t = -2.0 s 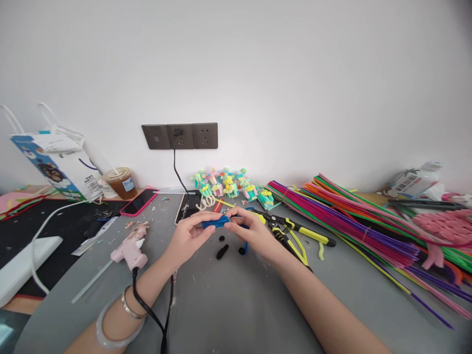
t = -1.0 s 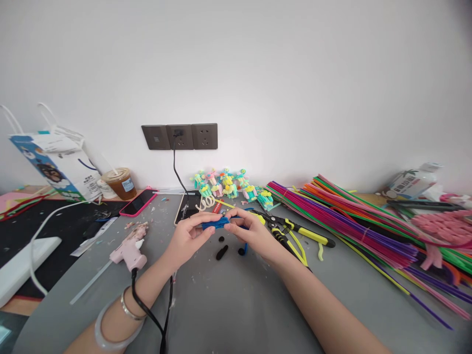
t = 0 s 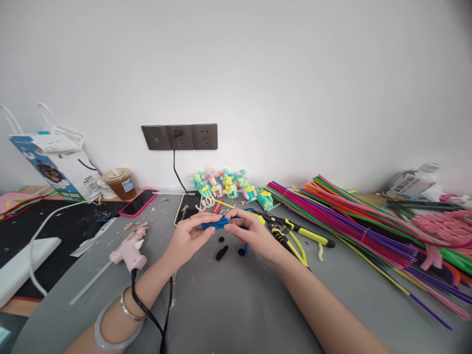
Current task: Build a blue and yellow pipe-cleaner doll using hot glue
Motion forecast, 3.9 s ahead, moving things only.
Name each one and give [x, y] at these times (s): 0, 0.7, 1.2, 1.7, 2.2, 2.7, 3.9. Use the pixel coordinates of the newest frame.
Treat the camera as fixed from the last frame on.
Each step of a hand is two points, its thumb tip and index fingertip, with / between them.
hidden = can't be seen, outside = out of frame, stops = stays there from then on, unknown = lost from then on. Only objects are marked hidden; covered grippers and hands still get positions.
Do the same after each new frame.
small blue pipe-cleaner limb: [224, 222] [224, 223] [225, 222] [224, 222] [225, 222] [226, 225] [236, 229]
right hand: [224, 224]/[226, 222] [224, 224]/[226, 223] [224, 224]/[227, 223] [224, 225]/[227, 223] [225, 224]/[228, 223] [223, 227]/[229, 222] [244, 221]/[242, 220]

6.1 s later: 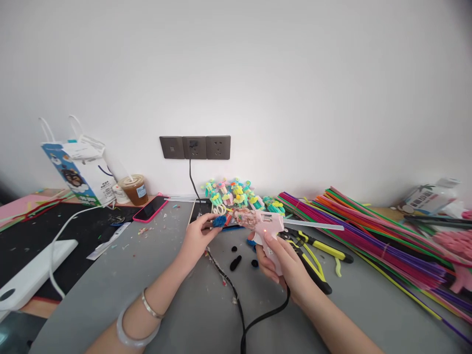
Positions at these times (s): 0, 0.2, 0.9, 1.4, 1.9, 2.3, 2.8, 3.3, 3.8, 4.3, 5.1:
right hand: [266, 230]/[253, 240] [260, 233]/[250, 245] [257, 236]/[250, 248] [259, 235]/[252, 249] [260, 236]/[253, 251] [256, 240]/[250, 256] [260, 236]/[255, 251] [258, 239]/[254, 255] [257, 240]/[256, 256] stops

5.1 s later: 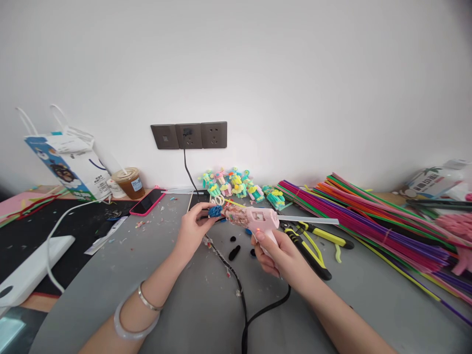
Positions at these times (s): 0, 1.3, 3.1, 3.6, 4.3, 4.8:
blue pipe-cleaner doll body: [215, 211] [217, 213] [225, 216] [230, 219] [231, 220] [233, 224]
pink hot glue gun: [257, 218] [265, 215] hidden [132, 232] [143, 245] [143, 245]
left hand: [219, 217]/[217, 209] [217, 218]/[219, 209] [227, 225]/[227, 217] [232, 227]/[233, 222] [234, 228]/[236, 223] [235, 231]/[235, 225]

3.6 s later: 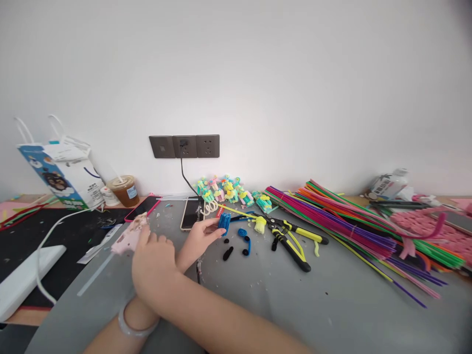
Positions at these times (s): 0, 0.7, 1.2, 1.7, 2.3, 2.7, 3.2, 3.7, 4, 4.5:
blue pipe-cleaner doll body: [223, 222] [225, 223] [227, 226] stops
small blue pipe-cleaner limb: [242, 233] [242, 233] [243, 231] [244, 218] [243, 217] [238, 222] [238, 228] [237, 225] [237, 225] [235, 220]
pink hot glue gun: [131, 237] [143, 249] stops
left hand: [226, 229]/[227, 225] [228, 230]/[229, 226] [228, 232]/[228, 227] [229, 233]/[228, 232] [229, 231]/[228, 230] [231, 233]/[232, 227] [232, 238]/[233, 232] [230, 235]/[230, 229] stops
right hand: [142, 253]/[145, 228] [249, 224]/[248, 226] [243, 231]/[243, 230] [244, 221]/[244, 216] [240, 219]/[245, 221] [235, 225]/[240, 223] [236, 233]/[235, 224] [235, 223]/[240, 231] [234, 222]/[239, 231] [240, 220]/[236, 213]

